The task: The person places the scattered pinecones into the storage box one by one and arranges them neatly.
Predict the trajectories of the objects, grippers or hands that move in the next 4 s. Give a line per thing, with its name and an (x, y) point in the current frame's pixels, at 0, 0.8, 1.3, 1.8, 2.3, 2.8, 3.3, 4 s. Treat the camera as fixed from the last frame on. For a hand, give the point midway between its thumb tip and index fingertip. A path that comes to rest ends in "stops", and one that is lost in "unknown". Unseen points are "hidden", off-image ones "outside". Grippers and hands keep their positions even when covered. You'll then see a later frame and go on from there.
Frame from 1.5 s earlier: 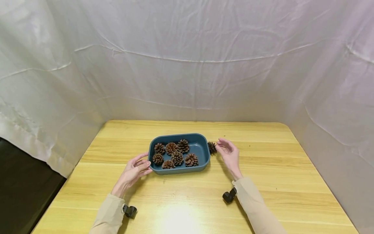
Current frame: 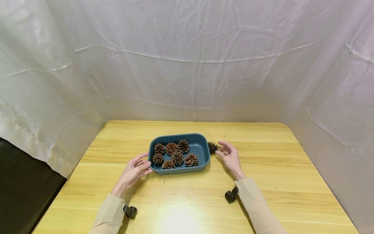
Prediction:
dark brown pinecone: (213, 148) (213, 148) (213, 148) (214, 149) (214, 149) (216, 149) (217, 147) (219, 141)
right hand: (218, 146) (216, 147) (214, 146) (214, 148) (215, 149) (217, 148) (218, 145) (222, 137)

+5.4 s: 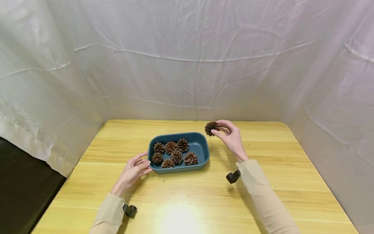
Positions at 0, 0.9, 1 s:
dark brown pinecone: (212, 128) (202, 129) (201, 130)
right hand: (215, 127) (205, 127) (205, 128)

